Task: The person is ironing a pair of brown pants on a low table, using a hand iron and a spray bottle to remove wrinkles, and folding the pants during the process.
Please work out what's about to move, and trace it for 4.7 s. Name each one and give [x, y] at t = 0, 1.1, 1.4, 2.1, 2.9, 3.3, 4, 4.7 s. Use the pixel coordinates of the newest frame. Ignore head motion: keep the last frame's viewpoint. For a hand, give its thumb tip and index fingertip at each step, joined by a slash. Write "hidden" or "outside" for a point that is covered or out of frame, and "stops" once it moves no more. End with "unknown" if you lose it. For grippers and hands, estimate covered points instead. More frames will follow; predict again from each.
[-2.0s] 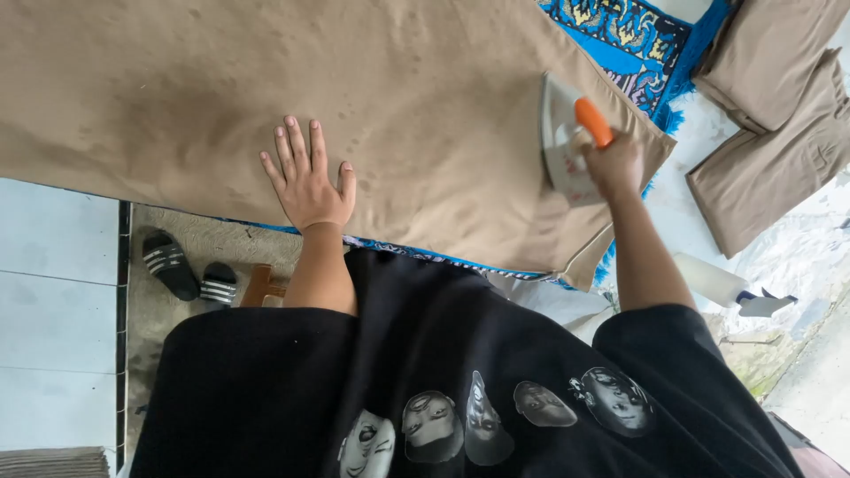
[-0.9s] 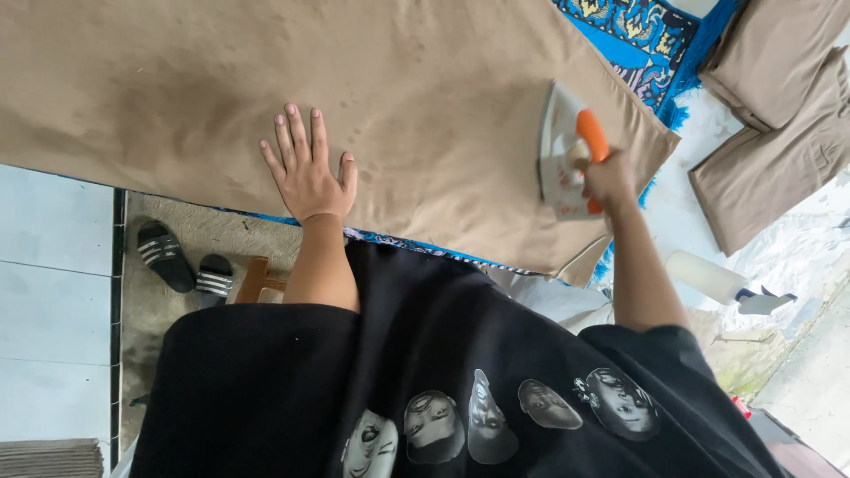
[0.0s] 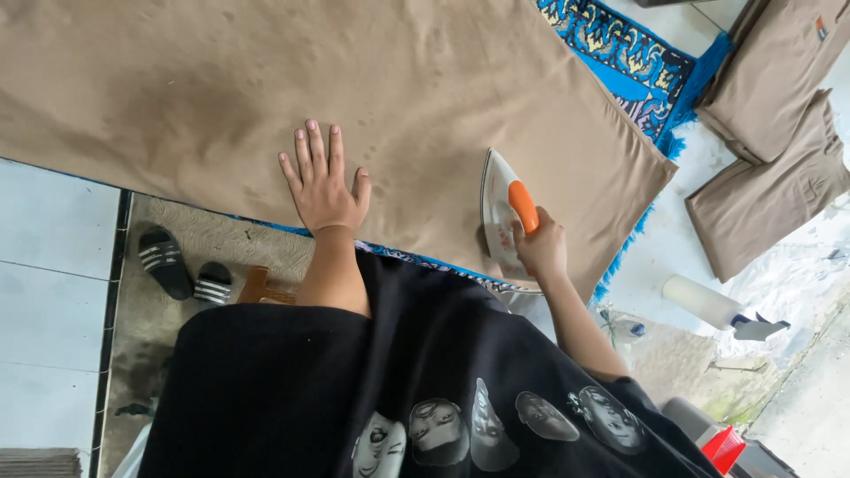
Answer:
white iron with orange handle: [511, 215] [538, 91] [525, 113] [527, 70] [574, 94] [502, 185] [486, 201] [525, 159]
right hand: [515, 223]/[528, 222] [546, 64]/[569, 97] [532, 86]/[533, 102] [526, 20]/[550, 62] [586, 64]/[591, 79] [502, 181]/[523, 189] [490, 195]/[515, 223] [533, 145]/[535, 167]

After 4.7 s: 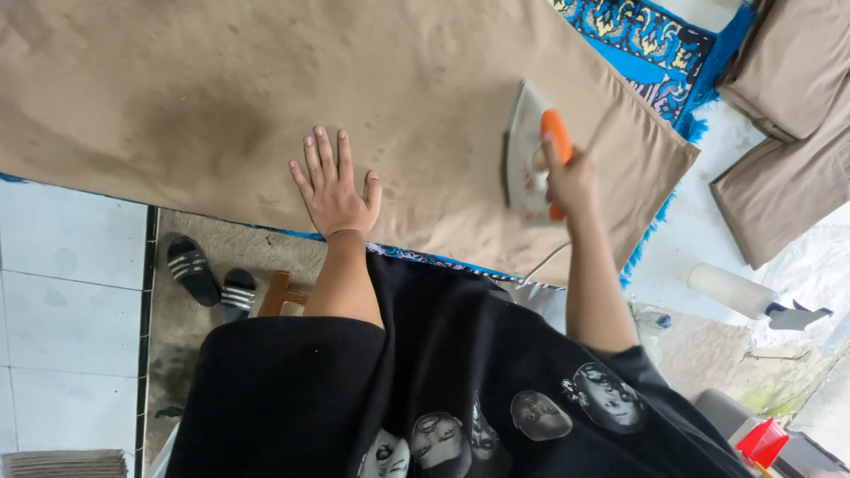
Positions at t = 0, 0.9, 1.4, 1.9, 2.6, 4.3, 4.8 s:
white iron with orange handle: [538, 153] [508, 183] [537, 57] [540, 256] [440, 223] [437, 116] [446, 172]
left hand: [370, 173]/[343, 132] [371, 176]/[341, 133] [368, 173]/[339, 131] [355, 207]/[329, 160] [310, 211]/[296, 158] [236, 110]/[218, 41] [238, 107]/[222, 39]
right hand: [546, 138]/[549, 161] [511, 169]/[518, 195] [546, 7]/[552, 55] [555, 244]/[558, 259] [437, 229]/[459, 237] [444, 156]/[455, 156] unknown

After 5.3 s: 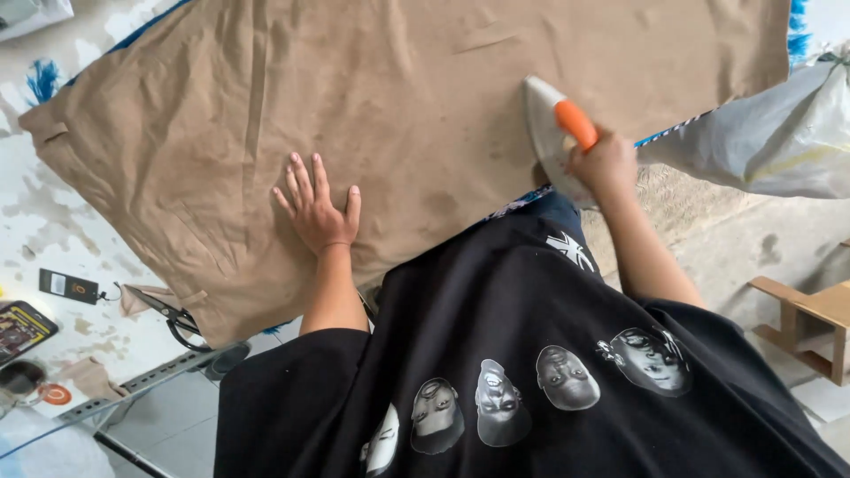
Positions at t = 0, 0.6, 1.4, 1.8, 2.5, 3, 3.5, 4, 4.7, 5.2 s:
white iron with orange handle: [562, 135] [507, 101] [563, 18] [429, 88] [597, 45] [590, 81] [568, 93] [632, 58] [494, 135] [684, 55]
left hand: [355, 190]/[315, 154] [351, 185]/[312, 154] [351, 185]/[313, 153] [351, 184]/[312, 152] [353, 181]/[313, 150] [353, 188]/[314, 152] [353, 187]/[314, 149] [356, 185]/[316, 152] [352, 189]/[315, 158] [455, 199]/[425, 175]
right hand: [582, 148]/[588, 138] [533, 107]/[536, 107] [580, 24]/[576, 17] [456, 102]/[459, 100] [605, 52]/[604, 59] [601, 94]/[612, 88] [576, 102]/[579, 108] [644, 67]/[657, 65] [499, 154]/[498, 137] [696, 47]/[706, 38]

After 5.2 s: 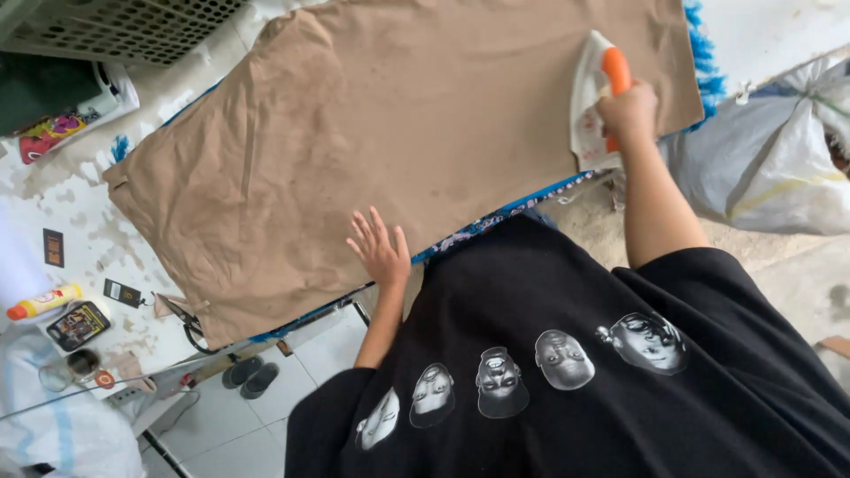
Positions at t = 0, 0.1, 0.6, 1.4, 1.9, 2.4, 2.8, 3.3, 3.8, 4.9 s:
white iron with orange handle: [599, 101] [652, 84] [451, 161] [633, 90] [435, 199] [548, 120] [450, 191] [381, 136] [337, 172] [287, 84]
left hand: [394, 226]/[369, 206] [404, 235]/[381, 217] [405, 245]/[381, 230] [388, 269]/[374, 253] [303, 307]/[311, 306] [251, 316]/[257, 315] [236, 320]/[242, 311] [217, 326]/[232, 307] [239, 283]/[208, 284] [187, 185]/[170, 164]
right hand: [604, 94]/[619, 86] [645, 81]/[658, 77] [450, 182]/[450, 177] [654, 106]/[653, 94] [454, 197]/[449, 186] [559, 125]/[560, 94] [470, 186]/[459, 174] [394, 132]/[386, 115] [349, 159]/[342, 150] [308, 74]/[302, 66]

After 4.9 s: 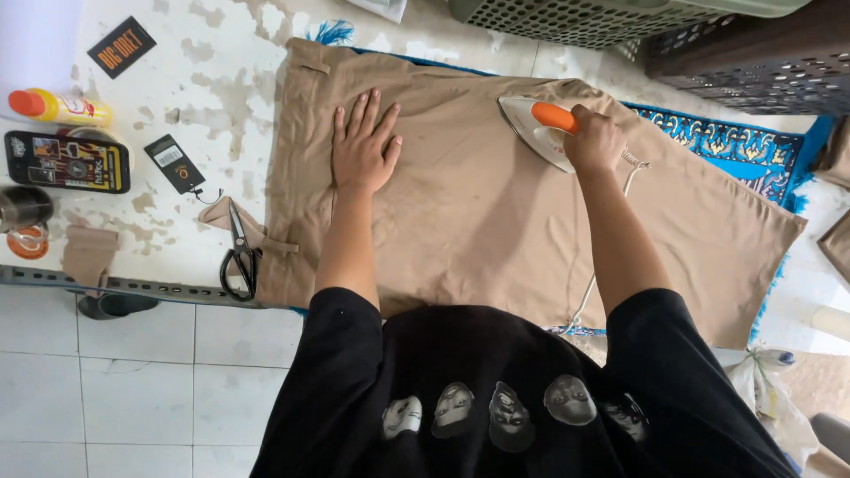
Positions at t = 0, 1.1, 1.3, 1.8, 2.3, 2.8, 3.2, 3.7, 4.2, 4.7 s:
white iron with orange handle: [545, 127] [477, 277] [464, 225] [453, 215] [427, 119] [423, 194] [407, 146] [453, 277] [521, 292] [680, 397]
left hand: [400, 137]/[398, 104] [390, 259]/[375, 229] [375, 271]/[352, 242] [340, 264]/[317, 238] [334, 259]/[306, 231] [334, 261]/[304, 231] [331, 260]/[304, 230] [332, 258]/[306, 229] [327, 254]/[311, 227] [422, 317]/[391, 313]
right hand: [577, 141]/[576, 130] [498, 286]/[487, 273] [488, 228]/[483, 219] [472, 221]/[470, 201] [437, 124]/[440, 100] [445, 198]/[447, 183] [407, 149]/[423, 138] [473, 283]/[473, 276] [541, 305]/[541, 298] [689, 399]/[692, 400]

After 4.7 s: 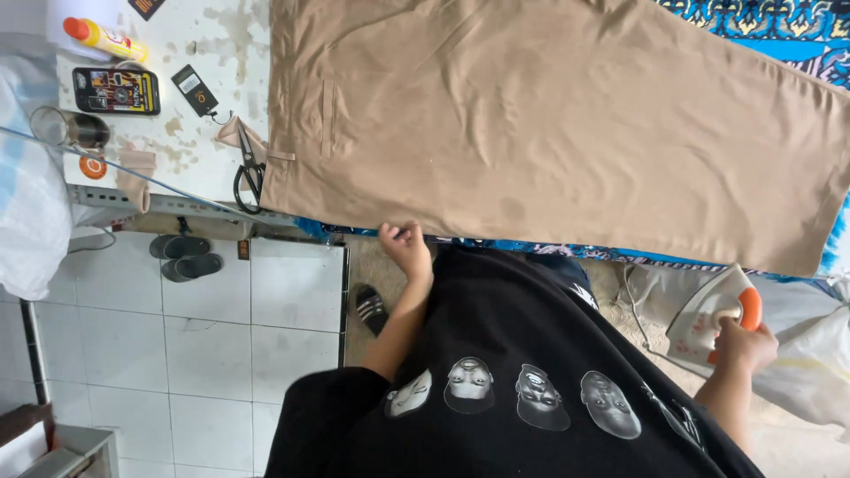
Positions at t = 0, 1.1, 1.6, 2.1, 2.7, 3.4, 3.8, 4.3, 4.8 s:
white iron with orange handle: [717, 321] [540, 216] [402, 204] [404, 208] [383, 208] [368, 204] [525, 233] [523, 228] [497, 228]
left hand: [407, 222]/[380, 223] [336, 205]/[330, 205] [308, 207]/[312, 218] [305, 208]/[311, 216] [299, 207]/[307, 212] [291, 203]/[294, 203] [292, 204]/[295, 204] [372, 200]/[348, 180] [401, 207]/[380, 178]
right hand: [727, 322]/[733, 325] [550, 223]/[556, 205] [405, 210]/[420, 190] [420, 212]/[422, 196] [406, 213]/[408, 201] [393, 209]/[395, 200] [539, 243]/[546, 237] [544, 235]/[550, 227] [518, 243]/[519, 239]

